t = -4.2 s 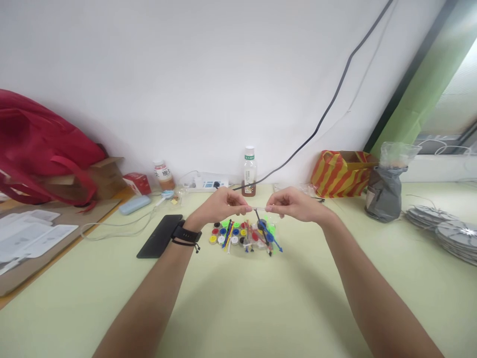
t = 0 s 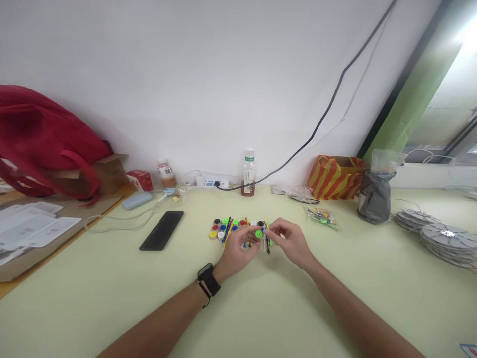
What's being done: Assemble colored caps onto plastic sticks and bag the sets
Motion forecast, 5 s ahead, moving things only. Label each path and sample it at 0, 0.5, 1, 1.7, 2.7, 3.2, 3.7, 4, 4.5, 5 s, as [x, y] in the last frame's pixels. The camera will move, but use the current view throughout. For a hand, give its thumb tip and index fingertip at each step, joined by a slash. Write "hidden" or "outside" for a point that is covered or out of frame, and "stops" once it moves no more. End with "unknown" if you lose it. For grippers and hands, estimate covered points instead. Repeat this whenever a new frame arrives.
green plastic stick: [267, 231] [269, 232] [256, 243] [256, 242] [265, 243] [260, 234] [262, 234] [263, 238] [262, 239] [263, 234]
left hand: [261, 244]/[263, 230] [263, 241]/[265, 232] [265, 243]/[267, 233] [264, 242]/[267, 238] [263, 239]/[262, 233] [259, 233]/[258, 229] [260, 238]/[259, 231] [259, 234]/[259, 229] [261, 236]/[260, 230] [263, 239]/[261, 232]
right hand: [266, 232]/[270, 236] [264, 236]/[264, 240] [267, 235]/[265, 235] [266, 233]/[265, 235] [275, 223]/[272, 218] [272, 226]/[281, 254] [264, 235]/[264, 236] [269, 231]/[266, 214] [265, 233]/[267, 239] [265, 236]/[263, 235]

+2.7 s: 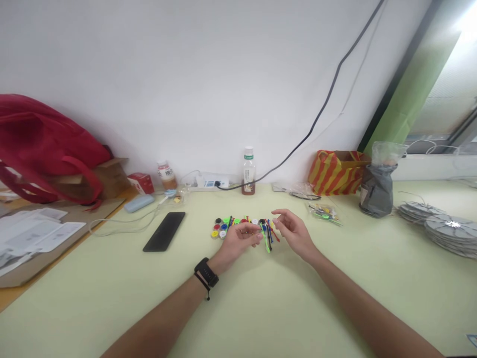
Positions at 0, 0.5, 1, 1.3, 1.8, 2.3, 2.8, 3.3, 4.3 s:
green cap: [262, 232] [261, 228] [261, 227] [261, 227] [261, 230] [262, 230] [306, 198] [306, 206] [304, 223]
green plastic stick: [265, 240] [261, 231] [262, 231] [263, 235] [262, 236] [263, 231] [306, 193] [306, 201] [305, 219]
yellow cap: hidden hidden hidden hidden hidden hidden [256, 237] [258, 238] [264, 247]
left hand: [264, 236]/[262, 231] [259, 230]/[259, 227] [261, 235]/[259, 228] [260, 231]/[259, 226] [261, 233]/[260, 227] [264, 236]/[262, 229] [259, 243]/[262, 237] [260, 243]/[263, 241] [270, 252]/[270, 249]
right hand: [275, 220]/[272, 215] [273, 223]/[282, 250] [264, 232]/[265, 233] [270, 228]/[266, 211] [265, 230]/[267, 236] [266, 233]/[263, 232] [311, 201]/[309, 201] [303, 219]/[301, 220] [275, 233]/[272, 236]

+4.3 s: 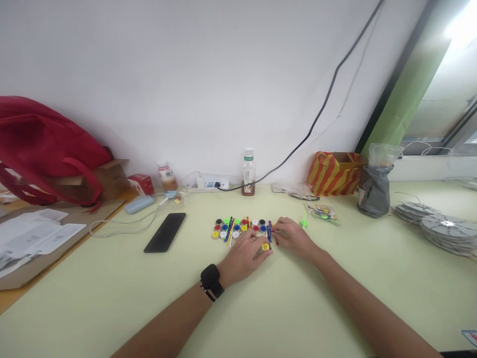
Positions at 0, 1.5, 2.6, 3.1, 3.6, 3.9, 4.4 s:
yellow cap: [265, 247] [258, 231] [260, 230] [258, 230] [259, 235] [263, 239] [266, 237]
yellow plastic stick: [273, 232] [269, 221] hidden [263, 230] [261, 230] [265, 237] [270, 242]
left hand: [271, 252]/[271, 249] [265, 237]/[264, 228] [264, 236]/[264, 230] [264, 235]/[263, 232] [261, 239]/[264, 235] [263, 244]/[268, 239] [269, 244]/[267, 236]
right hand: [275, 233]/[272, 237] [270, 225]/[271, 226] [270, 236]/[255, 225] [271, 243]/[259, 222] [266, 236]/[260, 219] [266, 231]/[265, 232] [271, 224]/[267, 216]

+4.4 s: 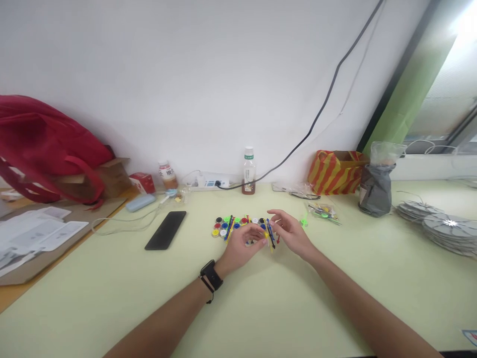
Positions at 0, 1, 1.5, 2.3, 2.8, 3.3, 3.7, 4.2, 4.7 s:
yellow cap: [265, 236] [262, 230] [263, 230] [295, 218] hidden hidden hidden hidden hidden
yellow plastic stick: [269, 241] [265, 235] [265, 225] [289, 218] hidden hidden hidden hidden hidden
red cap: hidden hidden hidden [256, 227] [260, 235] [259, 237] [258, 231] [250, 240] [246, 236]
red plastic stick: [279, 239] [279, 239] [279, 239] [279, 239] [279, 237] [276, 231] [273, 229] [263, 231] [272, 212]
left hand: [269, 242]/[266, 234] [262, 233]/[260, 227] [264, 235]/[261, 225] [260, 242]/[263, 228] [261, 241]/[266, 236] [264, 241]/[267, 238] [266, 241]/[264, 226] [262, 234]/[265, 235] [264, 234]/[248, 244]
right hand: [271, 223]/[267, 214] [266, 229]/[268, 234] [265, 230]/[265, 234] [295, 219]/[295, 222] [283, 233]/[282, 237] [277, 236]/[278, 237] [275, 228]/[274, 230] [276, 227]/[272, 228] [287, 208]/[280, 212]

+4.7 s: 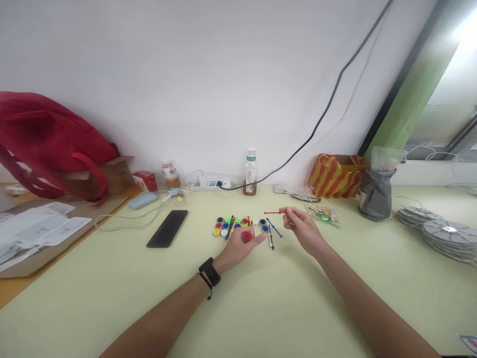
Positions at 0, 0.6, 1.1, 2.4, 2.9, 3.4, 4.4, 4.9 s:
red cap: [247, 236] [254, 236] [257, 240] [259, 232] [260, 230] stops
red plastic stick: [274, 212] [265, 234] [259, 242] [261, 236] [260, 234] [261, 232] [263, 240] [262, 231]
left hand: [265, 235]/[249, 244] [257, 223]/[258, 240] [261, 232]/[253, 250] [259, 225]/[260, 235] [259, 227]/[263, 228] [261, 229]/[261, 227] stops
right hand: [288, 210]/[280, 213] [269, 231]/[268, 233] [266, 238]/[266, 240] [262, 238]/[262, 232] [270, 229]/[267, 217] [274, 220]/[284, 241] [272, 229]/[267, 217] [270, 229]/[268, 209]

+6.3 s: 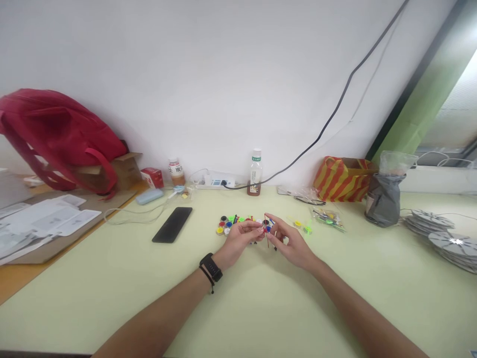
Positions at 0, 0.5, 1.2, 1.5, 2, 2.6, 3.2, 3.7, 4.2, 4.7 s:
red cap: [264, 230] [264, 230] [268, 232] [291, 215] hidden hidden hidden hidden [298, 223] [298, 223]
red plastic stick: [267, 237] [266, 231] [271, 234] [289, 209] [290, 219] hidden hidden hidden [300, 222] [300, 222]
blue cap: [268, 229] [268, 229] [268, 229] [268, 229] [270, 230] [267, 242] [263, 234] [258, 227] [262, 232] [264, 233]
blue plastic stick: [277, 226] [277, 226] [277, 226] [277, 226] [277, 226] [281, 231] [281, 224] [281, 229] [266, 236] [267, 239]
left hand: [264, 231]/[263, 227] [263, 230]/[263, 227] [265, 231]/[265, 228] [261, 229]/[261, 226] [272, 256]/[277, 236] [266, 246]/[272, 245] [266, 237]/[267, 230] [265, 233]/[260, 225] [269, 237]/[266, 229] [267, 238]/[268, 230]
right hand: [270, 235]/[265, 216] [272, 234]/[275, 250] [270, 233]/[267, 233] [290, 215]/[288, 217] [296, 226]/[296, 229] [282, 228]/[278, 227] [279, 224]/[278, 219] [275, 224]/[272, 224] [269, 234]/[269, 229] [270, 232]/[271, 229]

